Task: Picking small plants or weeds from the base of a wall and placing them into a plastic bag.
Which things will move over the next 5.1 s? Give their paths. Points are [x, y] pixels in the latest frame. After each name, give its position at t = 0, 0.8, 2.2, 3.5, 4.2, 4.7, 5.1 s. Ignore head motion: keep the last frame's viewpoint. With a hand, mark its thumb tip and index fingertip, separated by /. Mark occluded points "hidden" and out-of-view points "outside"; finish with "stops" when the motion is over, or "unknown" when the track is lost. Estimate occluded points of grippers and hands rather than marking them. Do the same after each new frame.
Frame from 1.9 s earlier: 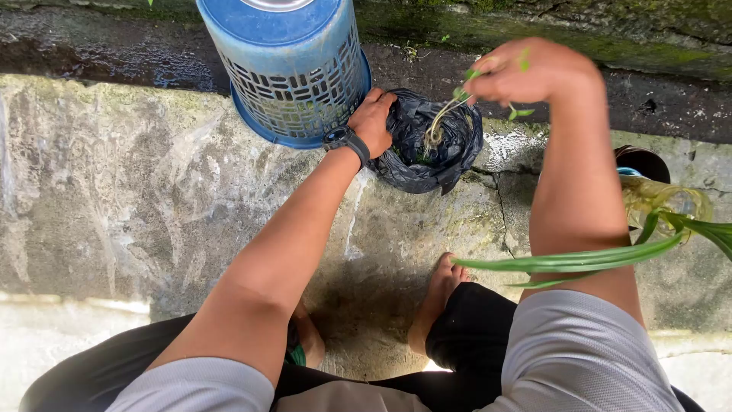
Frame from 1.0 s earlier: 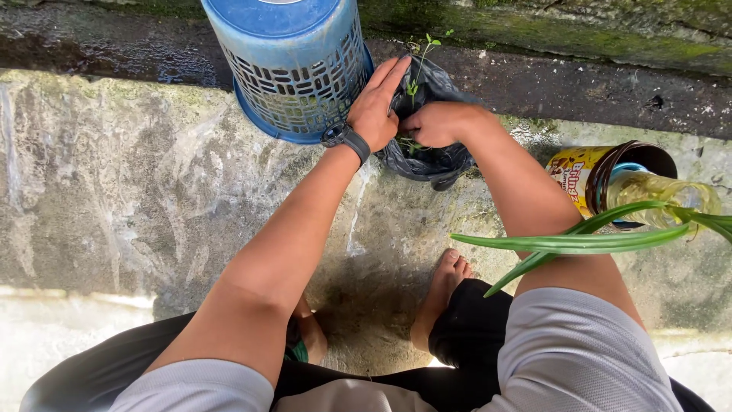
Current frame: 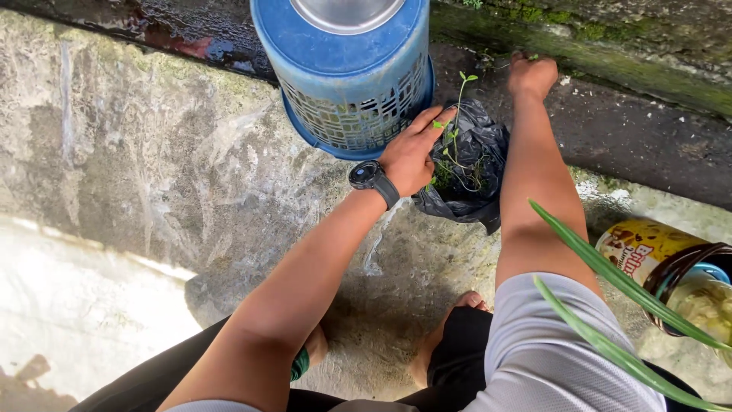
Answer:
black plastic bag: [463, 166] [478, 180] [473, 174] [492, 184] [481, 209] [472, 195] [471, 174]
thin weed with pale curved stem: hidden [520, 79] [480, 74] [541, 97] [482, 176] [492, 164] [492, 164]
left hand: [421, 158]/[453, 107] [433, 165]/[464, 117] [431, 168]/[463, 116] [438, 164]/[474, 115] [432, 179]/[467, 135] [418, 174]/[460, 135] [427, 170]/[462, 119]
right hand: [536, 49]/[538, 44] [553, 55]/[549, 61] [523, 66]/[519, 65] [580, 66]/[583, 66] [491, 194]/[490, 165] [512, 92]/[513, 88] [490, 67]/[498, 57]

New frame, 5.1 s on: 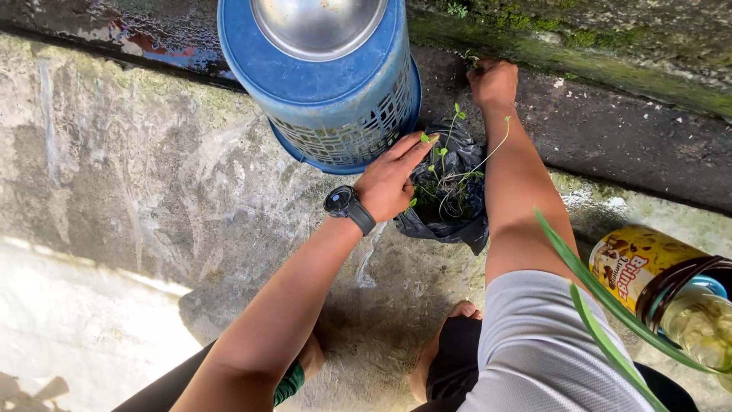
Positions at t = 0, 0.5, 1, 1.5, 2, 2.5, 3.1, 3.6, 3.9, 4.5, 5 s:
black plastic bag: [446, 189] [448, 192] [453, 196] [445, 188] [442, 182] [453, 194] [457, 199] [463, 205] [458, 205] [442, 199] [442, 194]
thin weed with dirty roots: hidden hidden [472, 87] [456, 70] [449, 59] [475, 73] [507, 86] [462, 210] hidden hidden hidden
left hand: [403, 185]/[433, 135] [401, 186]/[431, 138] [406, 184]/[439, 137] [403, 183]/[430, 129] [405, 185]/[430, 130] [410, 182]/[438, 132] [411, 182]/[437, 134] [418, 182]/[446, 133] [410, 185]/[436, 141] [390, 211]/[407, 154] [391, 211]/[405, 154]
right hand: [470, 72]/[478, 61] [496, 64]/[498, 63] [488, 75]/[487, 76] [471, 62]/[478, 58] [483, 49]/[478, 49] [502, 72]/[497, 75] [550, 76]/[545, 71] [488, 198]/[481, 182] [532, 94]/[532, 92] [492, 71]/[497, 78] [492, 60]/[496, 67]

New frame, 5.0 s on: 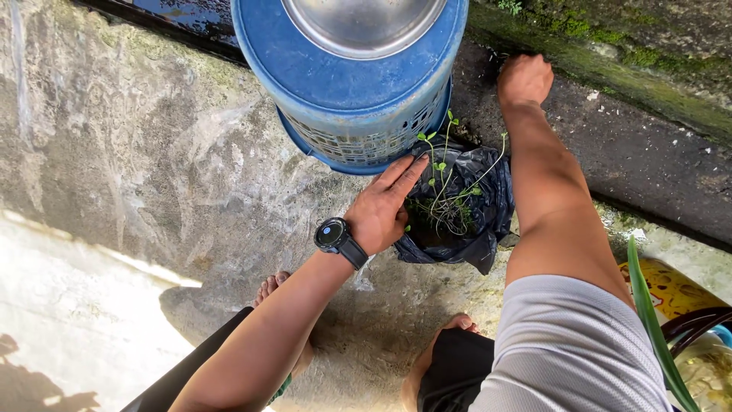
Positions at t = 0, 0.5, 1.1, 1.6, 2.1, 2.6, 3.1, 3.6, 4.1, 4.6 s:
black plastic bag: [455, 204] [459, 213] [463, 222] [456, 215] [467, 203] [484, 186] [464, 150] [446, 137] [449, 142] [466, 155]
left hand: [398, 212]/[424, 156] [401, 212]/[430, 157] [412, 203]/[447, 156] [415, 190]/[443, 141] [420, 185]/[448, 136] [425, 180]/[441, 119] [406, 165]/[430, 109] [404, 163]/[424, 105] [406, 162]/[423, 104] [418, 162]/[433, 105]
right hand: [516, 61]/[518, 69] [519, 75]/[520, 78] [551, 103]/[556, 107] [534, 165]/[535, 162] [506, 210]/[531, 191] [557, 179]/[581, 158] [507, 13]/[510, 17] outside outside [507, 60]/[499, 59]

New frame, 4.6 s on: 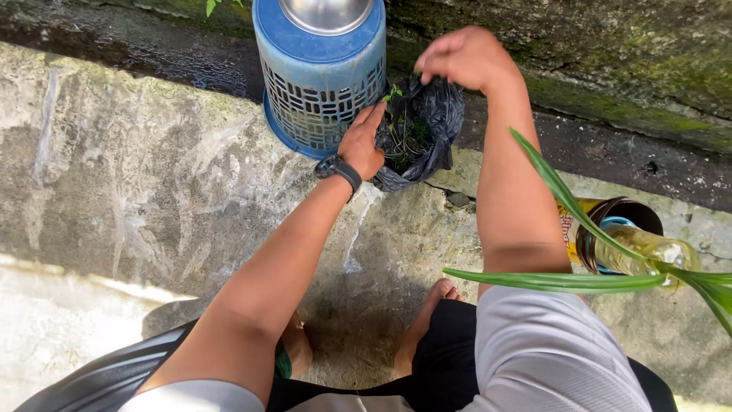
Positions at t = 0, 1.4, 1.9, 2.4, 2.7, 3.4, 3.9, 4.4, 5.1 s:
black plastic bag: [414, 135] [501, 111] [322, 8] [179, 4] [193, 47] [245, 51] [237, 56] [226, 60] [252, 84]
left hand: [377, 149]/[381, 99] [454, 90]/[469, 12] [207, 0]/outside outside [152, 6]/outside [200, 15]/outside [196, 22]/[213, 3] [186, 32]/[202, 4] [208, 60]/[230, 39]
right hand: [427, 53]/[422, 54] [534, 93]/[561, 69] outside outside [219, 24]/[254, 29] outside [359, 23]/[392, 19] [352, 45]/[371, 56] outside/[412, 7]

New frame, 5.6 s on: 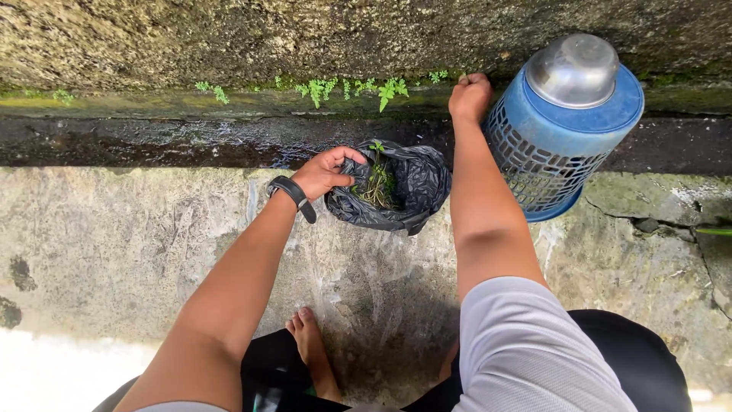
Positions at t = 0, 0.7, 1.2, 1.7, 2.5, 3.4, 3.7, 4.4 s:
black plastic bag: [389, 185] [385, 183] [384, 181] [383, 181] [384, 179] [379, 177] [374, 180] [368, 173]
left hand: [353, 185]/[363, 167] [350, 173]/[357, 153] [349, 174]/[355, 155] [348, 174]/[354, 156] [350, 172]/[354, 154] [348, 171]/[352, 153] [345, 166]/[347, 149] [345, 160]/[343, 137]
right hand: [467, 79]/[467, 82] [385, 153]/[383, 155] [435, 76]/[452, 84] [433, 64]/[437, 74] [394, 111]/[400, 114] [435, 81]/[431, 83] [371, 152]/[387, 162] [380, 84]/[400, 98]

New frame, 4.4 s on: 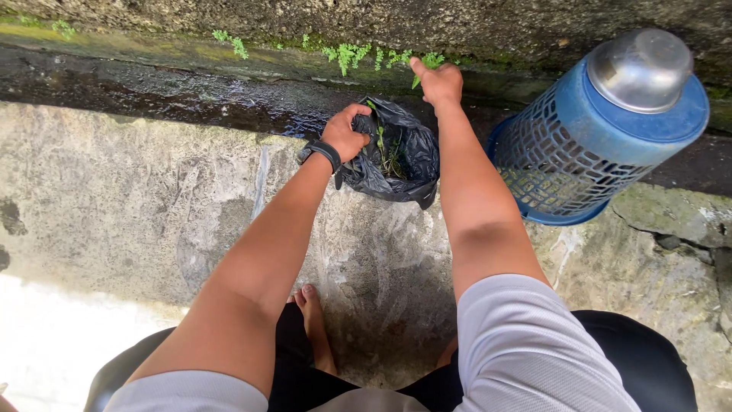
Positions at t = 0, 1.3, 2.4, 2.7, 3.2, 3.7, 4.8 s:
bright green fern frond: [428, 64] [431, 66] [369, 145] stops
left hand: [366, 137]/[368, 111] [359, 134]/[360, 108] [360, 139]/[361, 112] [357, 139]/[359, 113] [359, 142]/[361, 116] [358, 140]/[360, 114] [353, 141]/[354, 116]
right hand: [413, 59]/[431, 77] [430, 65]/[427, 63] [440, 57]/[447, 71] [429, 61]/[426, 68] [425, 59]/[424, 69] [409, 55]/[411, 66] [377, 143]/[391, 144]

